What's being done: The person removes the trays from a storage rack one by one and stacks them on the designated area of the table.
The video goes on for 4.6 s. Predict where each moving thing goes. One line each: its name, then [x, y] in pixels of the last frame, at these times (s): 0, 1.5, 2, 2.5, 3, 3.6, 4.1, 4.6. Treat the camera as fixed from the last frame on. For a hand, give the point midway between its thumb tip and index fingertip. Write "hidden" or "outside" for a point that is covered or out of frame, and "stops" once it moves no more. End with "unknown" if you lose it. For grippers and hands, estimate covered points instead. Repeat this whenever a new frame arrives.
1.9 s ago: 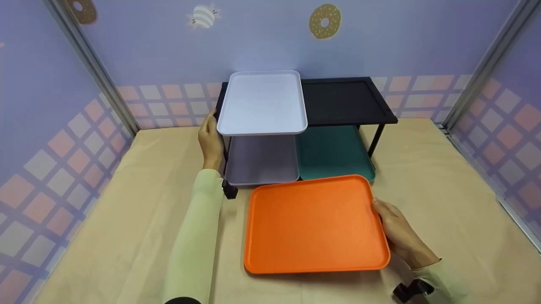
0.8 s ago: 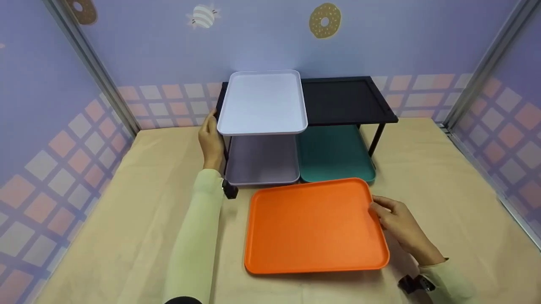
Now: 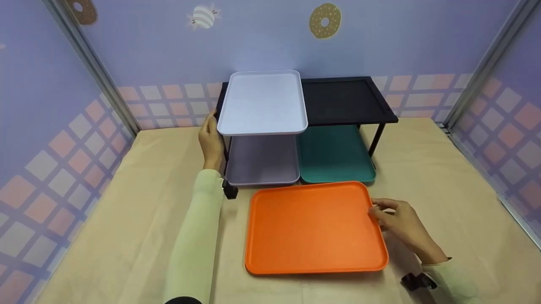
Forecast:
pale lavender-white tray: [263, 101] [263, 101] [263, 101] [263, 101] [263, 101] [263, 101] [264, 102] [276, 105]
right hand: [365, 200] [363, 210] [364, 201] [364, 163] [331, 142] [289, 130] [280, 127] [299, 127]

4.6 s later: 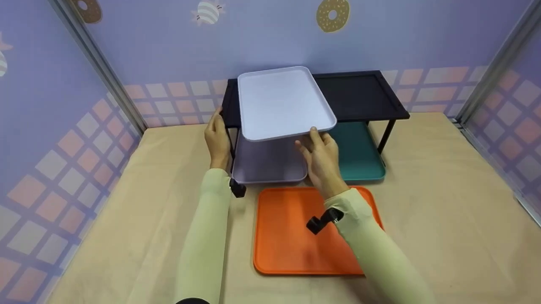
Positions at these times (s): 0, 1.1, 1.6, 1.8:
pale lavender-white tray: [282, 101] [296, 103] [299, 105] hidden
right hand: [307, 125] [317, 121] [320, 123] unknown

